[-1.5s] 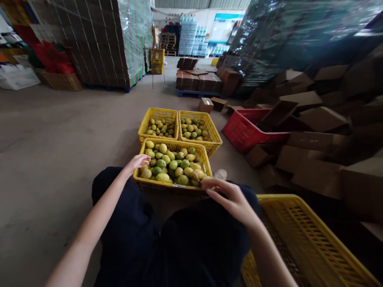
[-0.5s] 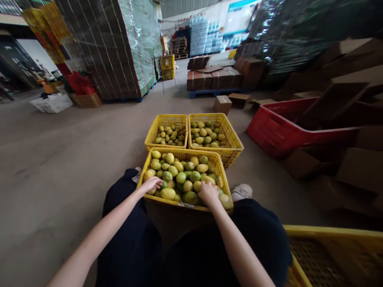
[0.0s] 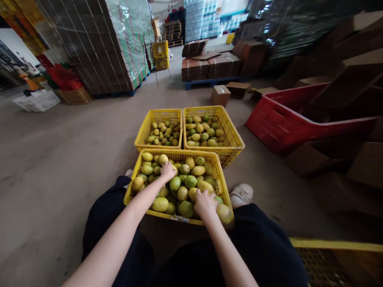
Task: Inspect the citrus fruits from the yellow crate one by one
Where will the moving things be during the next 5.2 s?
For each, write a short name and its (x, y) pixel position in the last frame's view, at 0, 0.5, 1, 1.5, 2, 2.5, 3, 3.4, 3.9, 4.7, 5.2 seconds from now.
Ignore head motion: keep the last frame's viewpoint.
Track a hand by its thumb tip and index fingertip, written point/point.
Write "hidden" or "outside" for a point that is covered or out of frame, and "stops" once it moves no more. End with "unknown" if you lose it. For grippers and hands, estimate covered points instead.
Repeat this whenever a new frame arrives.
large rough yellow citrus: (200, 204) (213, 191) (223, 197) (219, 199) (226, 196) (195, 198) (181, 170) (170, 168) (167, 169) (162, 169) (163, 170)
ridged pale yellow citrus: (174, 170) (174, 170) (174, 170) (174, 170) (171, 167) (167, 162) (157, 160) (165, 170) (161, 170) stops
left hand: (175, 171)/(172, 165) (165, 183)/(167, 172) (159, 189)/(163, 180) unknown
right hand: (202, 200)/(199, 196) (219, 181)/(211, 180) (234, 178)/(221, 179) (226, 183)/(216, 183) (229, 184)/(220, 182) (197, 182)/(197, 183) (190, 157)/(186, 161) (173, 169)/(177, 163) (167, 185)/(175, 164) (184, 165)/(174, 164) (186, 160)/(173, 163)

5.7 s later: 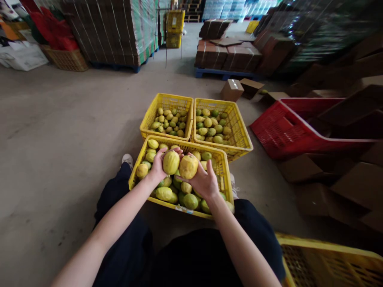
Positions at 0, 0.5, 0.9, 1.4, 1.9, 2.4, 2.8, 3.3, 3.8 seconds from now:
large rough yellow citrus: (189, 167) (192, 173) (189, 166) (193, 166) (199, 168) (201, 172) (182, 181) hidden hidden
ridged pale yellow citrus: (171, 163) (173, 168) (172, 162) (171, 161) (173, 162) (174, 164) (159, 155) (156, 150) (174, 176)
left hand: (169, 148)/(178, 148) (173, 152)/(178, 155) (168, 151)/(174, 145) (168, 153)/(174, 151) (171, 151)/(182, 155) (172, 152)/(184, 153) (155, 148)/(161, 144) (151, 143)/(158, 140) (175, 163)/(181, 165)
right hand: (206, 157)/(190, 156) (200, 166)/(192, 162) (197, 159)/(189, 158) (198, 160)/(190, 160) (206, 158)/(195, 157) (204, 159)/(198, 159) (181, 166)/(184, 170) (179, 148)/(177, 148) (174, 195)/(175, 192)

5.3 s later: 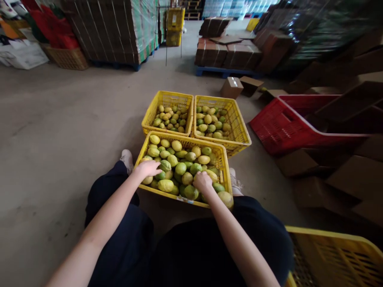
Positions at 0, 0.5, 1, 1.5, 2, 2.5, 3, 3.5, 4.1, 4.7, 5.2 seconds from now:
smooth yellow-green citrus: hidden (218, 168) (251, 167) (251, 167) (243, 163) (253, 161) (240, 160) (236, 160) (226, 160) (230, 162) (222, 160)
right hand: (196, 181)/(198, 176) (221, 166)/(216, 161) (265, 157)/(250, 154) (263, 158)/(252, 155) (256, 152)/(242, 149) (269, 152)/(243, 146) (252, 156)/(243, 144) (251, 152)/(234, 149) (236, 150)/(224, 150) (237, 152)/(228, 151) (230, 149)/(225, 152)

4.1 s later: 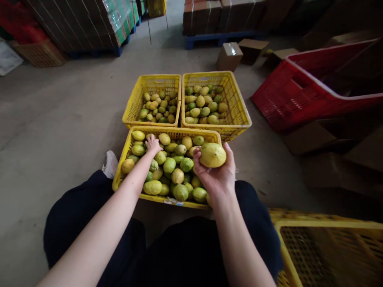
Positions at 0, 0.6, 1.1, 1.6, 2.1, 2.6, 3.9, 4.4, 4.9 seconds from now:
smooth yellow-green citrus: (212, 155) (217, 156) (207, 155) (179, 163) (173, 167) (176, 163) (160, 161) (144, 158) (143, 176)
dark green citrus: hidden hidden (158, 144) (159, 155) (157, 163) (160, 161) (147, 175) (168, 161) (170, 175)
left hand: (163, 149)/(159, 142) (162, 151)/(160, 145) (161, 147)/(159, 139) (149, 147)/(164, 154) (162, 167)/(165, 153) (152, 151)/(165, 149) (148, 157)/(150, 160) (140, 148)/(152, 148) (145, 159)/(148, 160)
right hand: (223, 140)/(210, 142) (225, 142)/(214, 143) (215, 141)/(210, 144) (184, 145)/(178, 147) (179, 153)/(174, 152) (187, 148)/(176, 149) (139, 184)/(142, 162) (173, 161)/(169, 149) (169, 156)/(165, 166)

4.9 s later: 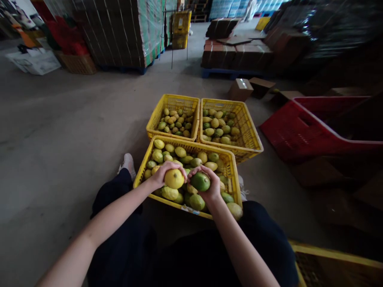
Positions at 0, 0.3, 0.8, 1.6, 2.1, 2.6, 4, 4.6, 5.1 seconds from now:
smooth yellow-green citrus: (174, 179) (175, 178) (174, 162) (171, 171) (155, 153) (150, 154) (159, 172) hidden hidden
dark green citrus: (200, 182) (198, 180) (195, 168) (194, 180) hidden hidden hidden hidden hidden
left hand: (177, 165)/(182, 165) (176, 163)/(184, 161) (170, 158)/(178, 156) (171, 159)/(175, 161) (151, 146)/(155, 141) (146, 148)/(151, 144) (161, 165)/(162, 165) (160, 156)/(160, 156) (160, 155)/(159, 157)
right hand: (201, 165)/(195, 174) (200, 163)/(194, 170) (199, 161)/(192, 164) (191, 169)/(187, 171) unknown

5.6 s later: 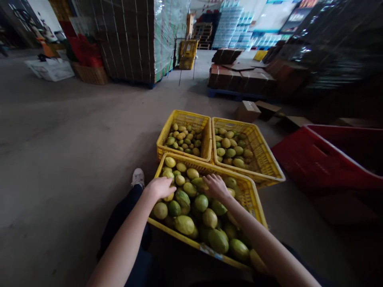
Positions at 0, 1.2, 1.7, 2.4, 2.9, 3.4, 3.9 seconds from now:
glossy olive-yellow citrus: (203, 187) (312, 227) (335, 246) (333, 250) (303, 234) (293, 228) (299, 229)
left hand: (175, 188)/(172, 183) (198, 203)/(198, 202) (225, 199)/(223, 200) (215, 203)/(213, 199) (212, 212)/(210, 202) (212, 200)/(209, 195) (198, 215)/(199, 212)
right hand: (205, 189)/(203, 180) (320, 218)/(305, 210) (344, 232)/(329, 227) (346, 237)/(329, 233) (312, 220)/(304, 221) (302, 217)/(294, 214) (311, 216)/(299, 216)

